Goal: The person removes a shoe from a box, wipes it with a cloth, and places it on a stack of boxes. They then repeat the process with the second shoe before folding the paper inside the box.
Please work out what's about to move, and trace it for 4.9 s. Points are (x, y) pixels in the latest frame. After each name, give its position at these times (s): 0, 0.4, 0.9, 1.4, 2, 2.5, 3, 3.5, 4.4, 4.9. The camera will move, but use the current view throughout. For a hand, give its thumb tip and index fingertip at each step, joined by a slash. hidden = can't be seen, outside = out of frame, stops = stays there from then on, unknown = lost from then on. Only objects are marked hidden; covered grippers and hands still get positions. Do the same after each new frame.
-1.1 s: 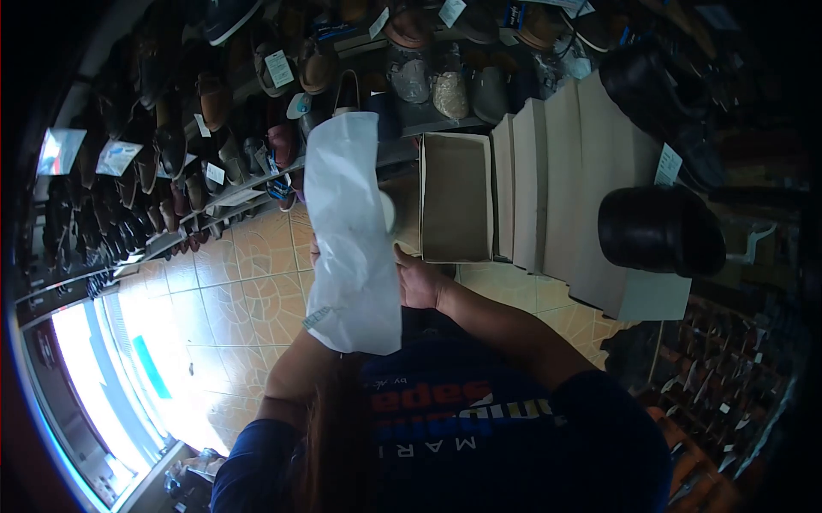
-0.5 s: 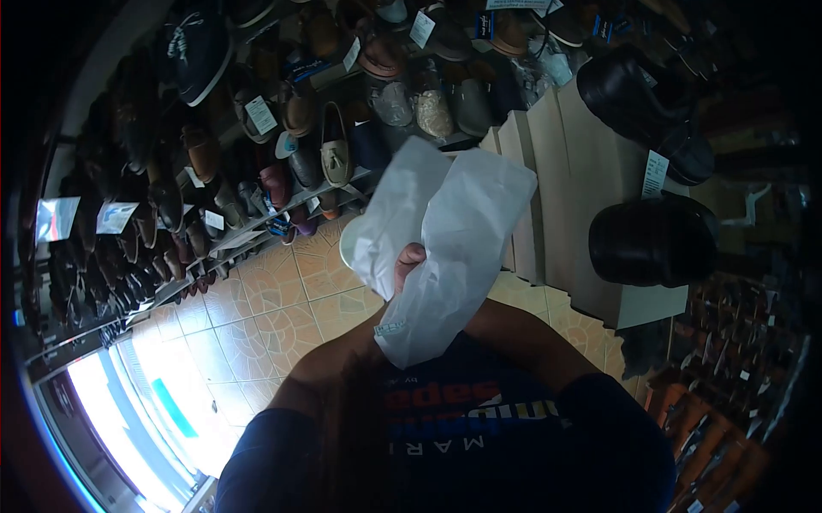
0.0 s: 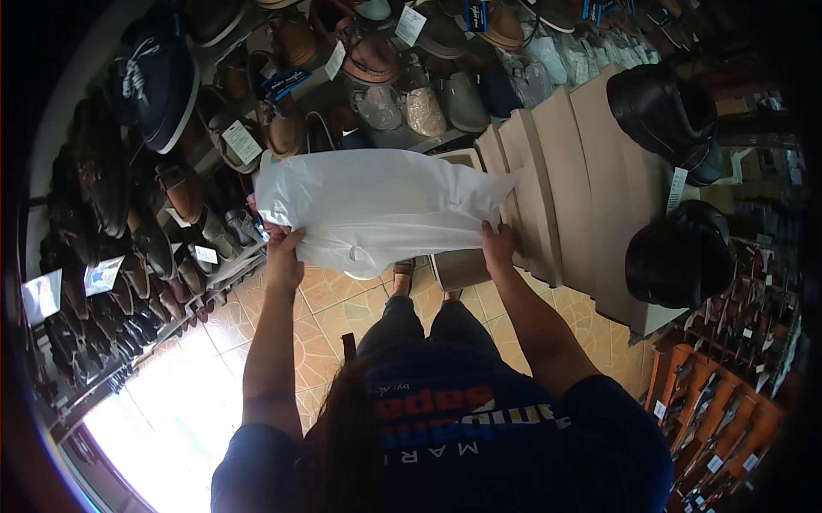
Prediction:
white tissue paper sheet: (383, 208) (400, 230) (386, 211) (399, 221) (397, 239) (405, 246) (420, 234) (431, 230) (407, 238) (411, 230)
black leather shoe: (679, 256) (679, 256) (679, 256) (679, 256) (679, 256) (679, 256) (679, 256) (680, 255) (499, 232) (443, 224)
left hand: (304, 232)/(298, 221) (315, 249)/(311, 232) (289, 254)/(261, 214) (303, 273)/(295, 229) (319, 282)/(306, 236) (366, 295)/(366, 240) (388, 290)/(391, 237) (404, 275)/(403, 223) (371, 269)/(370, 215) (382, 270)/(384, 216)
right hand: (482, 221)/(491, 225) (488, 233)/(497, 224) (502, 220)/(514, 189) (496, 247)/(498, 220) (486, 249)/(492, 222) (439, 236)/(458, 205) (449, 213)/(471, 179) (732, 261)/(720, 273) (566, 294)/(560, 269) (465, 247)/(459, 242)

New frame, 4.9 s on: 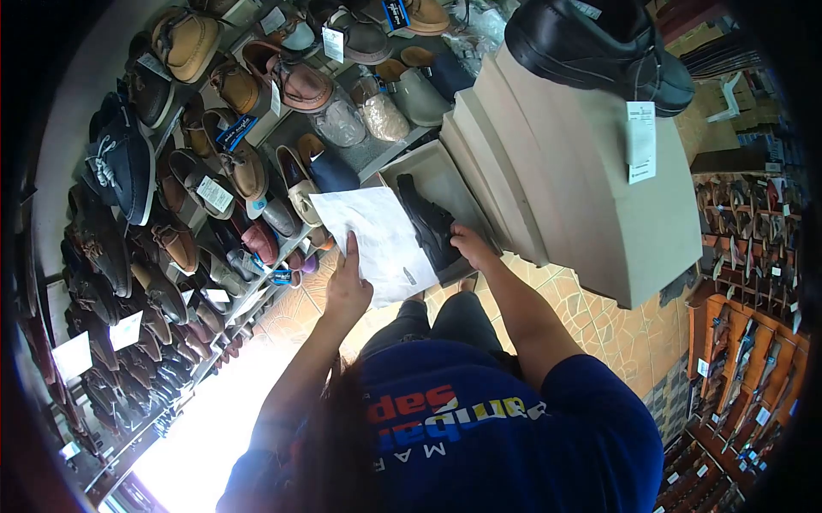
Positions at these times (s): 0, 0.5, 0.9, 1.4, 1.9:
white tissue paper sheet: (378, 239) (406, 237) (443, 209) (449, 209) (439, 211)
left hand: (360, 282)/(348, 232) (406, 261)/(410, 210) (417, 238)/(403, 199) (460, 240)/(450, 203) (472, 248)/(467, 230)
right hand: (450, 242)/(444, 238) (460, 244)/(459, 224) (478, 286)/(500, 252) (505, 273)/(503, 268) (520, 298)/(514, 266)

